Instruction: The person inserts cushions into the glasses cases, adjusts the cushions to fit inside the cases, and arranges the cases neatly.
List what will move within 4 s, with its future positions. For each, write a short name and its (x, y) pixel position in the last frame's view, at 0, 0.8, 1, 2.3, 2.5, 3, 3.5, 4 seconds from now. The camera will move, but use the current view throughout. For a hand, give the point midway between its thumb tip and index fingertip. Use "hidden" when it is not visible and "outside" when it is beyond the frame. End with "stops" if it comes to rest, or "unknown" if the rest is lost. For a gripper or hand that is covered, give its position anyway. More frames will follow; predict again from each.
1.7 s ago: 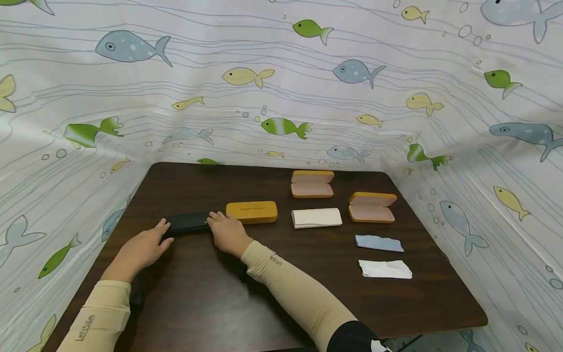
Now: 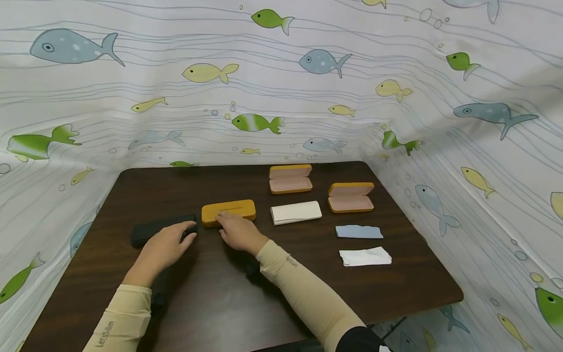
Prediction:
light blue folded cloth: (359, 232) (359, 232) (359, 232) (359, 229) (359, 230) (361, 229) (357, 218) (349, 218)
left hand: (189, 232) (266, 232) (284, 234) (336, 226) (336, 228) (339, 230) (338, 218) (327, 213)
right hand: (210, 225) (272, 223) (290, 223) (373, 231) (374, 232) (374, 229) (371, 214) (363, 211)

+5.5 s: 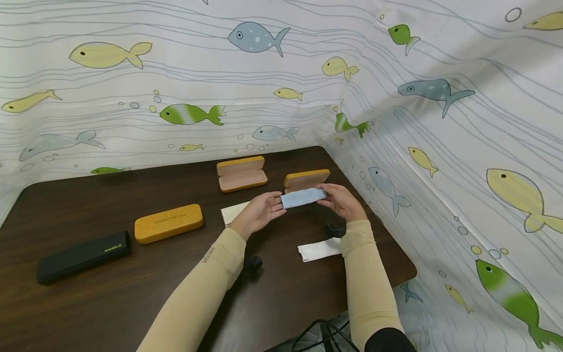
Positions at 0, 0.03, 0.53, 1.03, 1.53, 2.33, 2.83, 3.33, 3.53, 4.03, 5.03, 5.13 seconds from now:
left hand: (275, 193) (274, 193) (274, 189) (275, 189) (275, 191) (277, 188) (278, 185) (287, 180) (287, 183) (287, 189) (288, 199) (288, 200)
right hand: (316, 187) (316, 187) (315, 182) (316, 182) (320, 180) (322, 181) (322, 179) (324, 171) (323, 174) (325, 179) (324, 185) (324, 187)

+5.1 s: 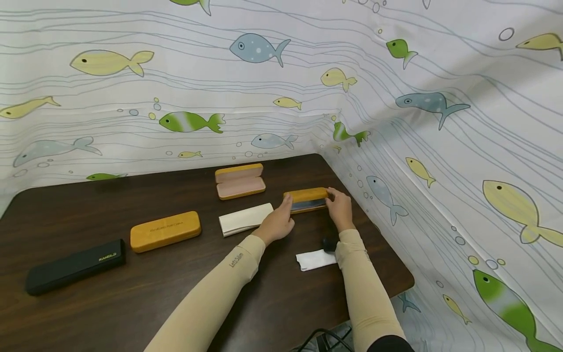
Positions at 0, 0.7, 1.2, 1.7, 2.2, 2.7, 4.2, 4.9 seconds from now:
crinkled white folded cloth: (319, 259) (319, 259) (319, 259) (324, 256) (324, 256) (323, 255) (277, 233) (254, 218)
left hand: (287, 208) (291, 219) (296, 247) (300, 257) (300, 257) (299, 259) (257, 233) (228, 217)
right hand: (322, 194) (321, 199) (327, 217) (332, 240) (331, 249) (334, 252) (284, 229) (263, 211)

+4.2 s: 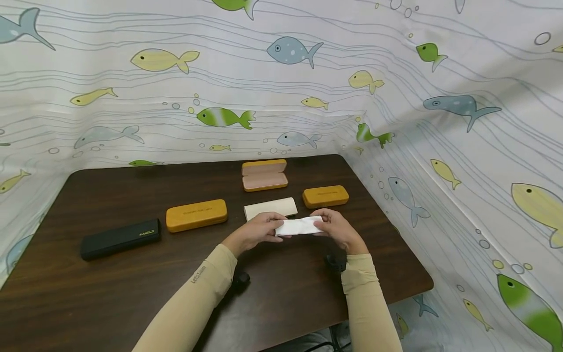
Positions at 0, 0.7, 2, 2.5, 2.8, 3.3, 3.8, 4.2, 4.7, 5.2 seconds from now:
crinkled white folded cloth: (299, 226) (277, 211) (262, 178) (261, 180) stops
left hand: (282, 224) (255, 207) (236, 173) (235, 174) (235, 174) (238, 174) (241, 175) (241, 177) (233, 167) (240, 167)
right hand: (308, 222) (288, 204) (271, 173) (270, 174) (271, 175) (274, 176) (278, 169) (274, 174) (279, 165) (274, 162)

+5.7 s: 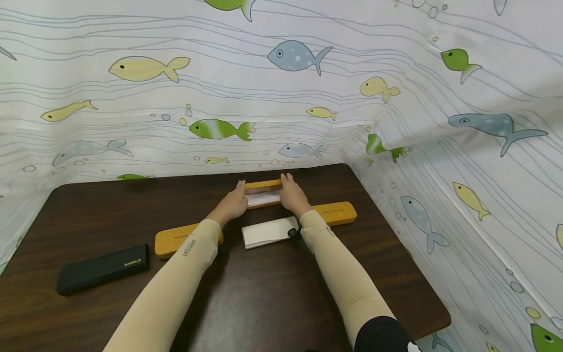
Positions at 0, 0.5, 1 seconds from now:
left hand: (239, 188) (239, 192) (242, 201)
right hand: (277, 181) (278, 187) (277, 196)

